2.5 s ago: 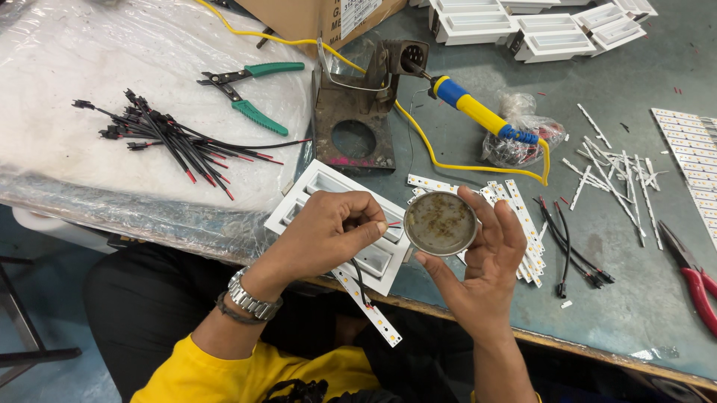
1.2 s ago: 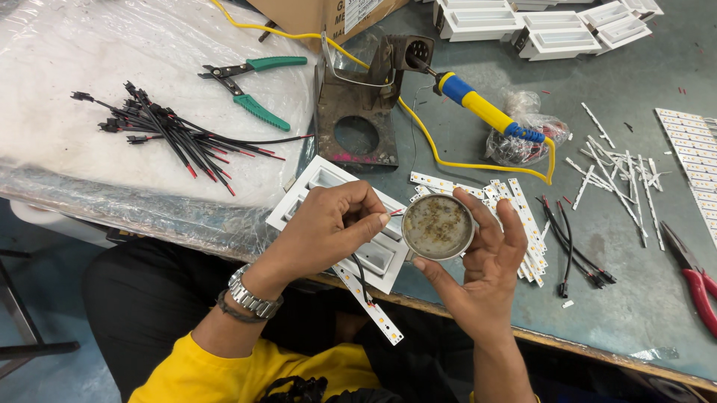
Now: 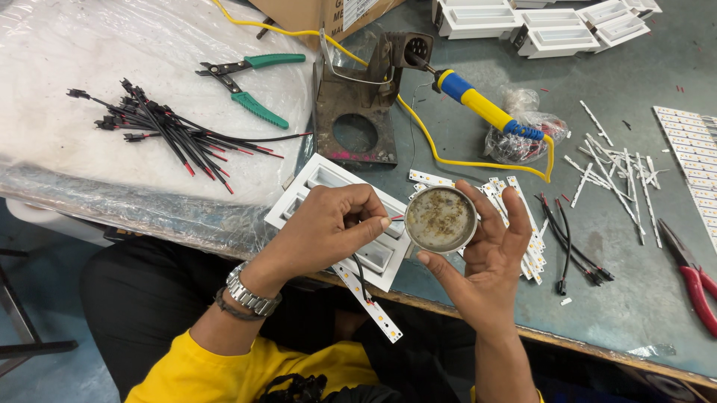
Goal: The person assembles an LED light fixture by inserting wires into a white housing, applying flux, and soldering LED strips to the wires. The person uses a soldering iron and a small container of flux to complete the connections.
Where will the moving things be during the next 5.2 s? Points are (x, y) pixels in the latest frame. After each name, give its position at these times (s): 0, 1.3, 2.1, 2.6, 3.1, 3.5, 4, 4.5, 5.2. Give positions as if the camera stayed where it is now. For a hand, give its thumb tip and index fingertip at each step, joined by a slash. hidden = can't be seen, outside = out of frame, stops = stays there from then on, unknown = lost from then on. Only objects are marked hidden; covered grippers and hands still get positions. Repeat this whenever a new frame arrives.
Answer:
round metal flux tin: (440, 219) (378, 129) stops
white LED strip: hidden hidden hidden (482, 201) (463, 244) (452, 233) (417, 243) (411, 250) (400, 261)
white two-slot light housing: (339, 219) (362, 232) (374, 248) (376, 232) (373, 228) (373, 228) (364, 229) stops
black cable with red and black leads: (383, 219) (382, 174) (365, 169) (362, 168) (368, 184) (370, 182) (361, 215) (373, 231) (373, 223)
white LED strip with soldered lead: (370, 303) (366, 302) (330, 327) (336, 309) (337, 308) (337, 308) (336, 316) (335, 324) (317, 343)
left hand: (385, 225)/(376, 226) (382, 181)/(383, 179) (364, 173)/(367, 171) (362, 173)/(366, 171) (368, 190)/(371, 187) (368, 190)/(374, 184) (360, 222)/(365, 215) (378, 248)/(374, 243) (379, 276)/(380, 266)
right hand: (421, 257)/(506, 190) (375, 157)/(402, 81) (453, 234)/(458, 209) (485, 222)/(490, 185) (471, 238)/(494, 184) (458, 230)/(495, 180) (454, 239)/(463, 220) (441, 250)/(447, 232) (421, 265)/(425, 247)

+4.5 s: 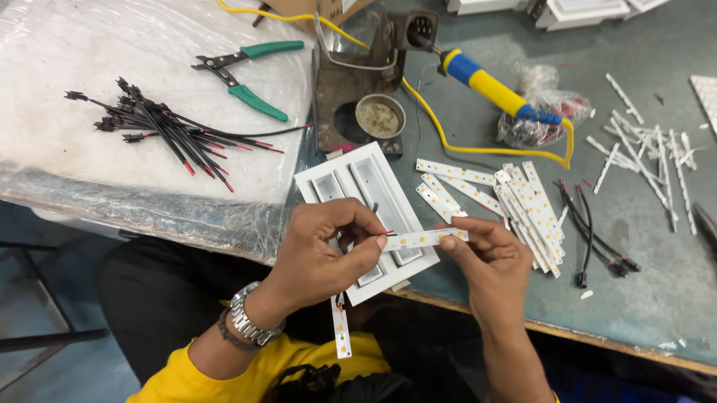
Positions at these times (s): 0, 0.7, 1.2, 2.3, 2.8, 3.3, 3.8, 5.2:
yellow and blue soldering iron: (482, 82) (482, 82) (482, 82) (482, 82) (482, 82) (489, 75) (669, 156) (609, 191)
white LED strip: (418, 240) (405, 252) (402, 252) (406, 252) (405, 249) (408, 241) (408, 247) (407, 259)
white LED strip with soldered lead: (339, 317) (319, 339) stops
left hand: (380, 241)/(376, 236) (383, 269)/(383, 259) (382, 267)/(386, 256) (384, 275)/(380, 272) (386, 272)/(372, 270) (393, 265)/(380, 265) (387, 274)/(382, 269) (383, 281)/(382, 270)
right hand: (448, 239)/(455, 220) (427, 255)/(431, 236) (424, 253)/(426, 234) (428, 249)/(428, 229) (466, 137)/(497, 88) (475, 55)/(484, 37) (694, 178)/(662, 153) (560, 179)/(558, 171)

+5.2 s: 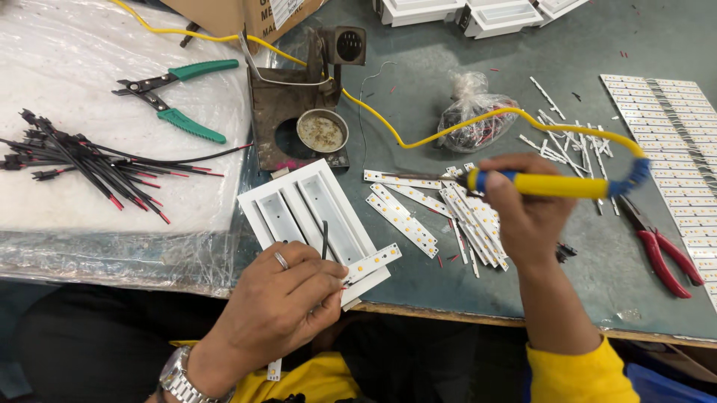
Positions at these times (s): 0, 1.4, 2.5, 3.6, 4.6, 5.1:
yellow and blue soldering iron: (532, 185) (595, 187) (541, 228) (544, 229) (564, 263) (480, 279)
left hand: (339, 294)/(336, 284) (328, 290)/(322, 294) (329, 289)/(321, 293) (330, 289)/(322, 294) (337, 294)/(336, 282) (338, 293)/(334, 283)
right hand: (497, 176)/(494, 168) (571, 192)/(564, 194) (519, 234)/(506, 232) (526, 233)/(516, 232) (568, 260)/(555, 246) (466, 272)/(480, 236)

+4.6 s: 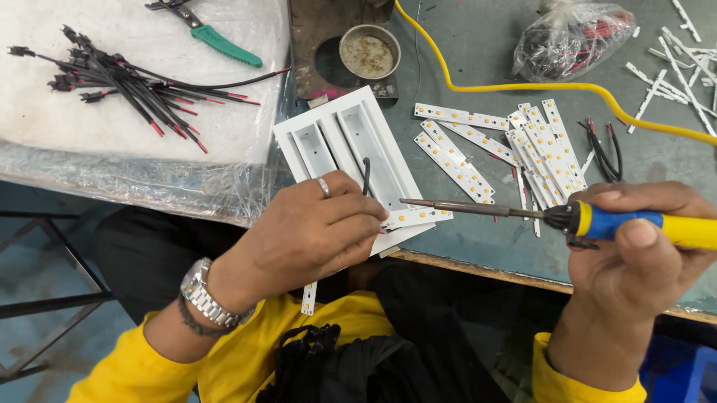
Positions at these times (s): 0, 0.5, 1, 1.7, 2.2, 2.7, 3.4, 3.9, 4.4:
yellow and blue soldering iron: (667, 229) (555, 237) (483, 265) (482, 237) (534, 247) (462, 208) (502, 218) (676, 268) (625, 275)
white LED strip: (403, 219) (404, 217) (402, 215) (402, 204) (402, 204) (397, 210) stops
left hand: (374, 240)/(374, 227) (376, 239)/(371, 227) (376, 238)/(374, 225) (374, 235)/(374, 221) (370, 245)/(368, 227) (372, 251)/(371, 230) (365, 256)/(366, 236) (365, 250)/(367, 233) (366, 250)/(369, 234)
right hand: (666, 226)/(649, 208) (527, 229)/(552, 188) (440, 237)/(469, 233) (435, 218)/(465, 200) (499, 232)/(525, 205) (412, 213)/(439, 179) (446, 215)/(484, 183) (694, 277)/(650, 252) (588, 269)/(583, 247)

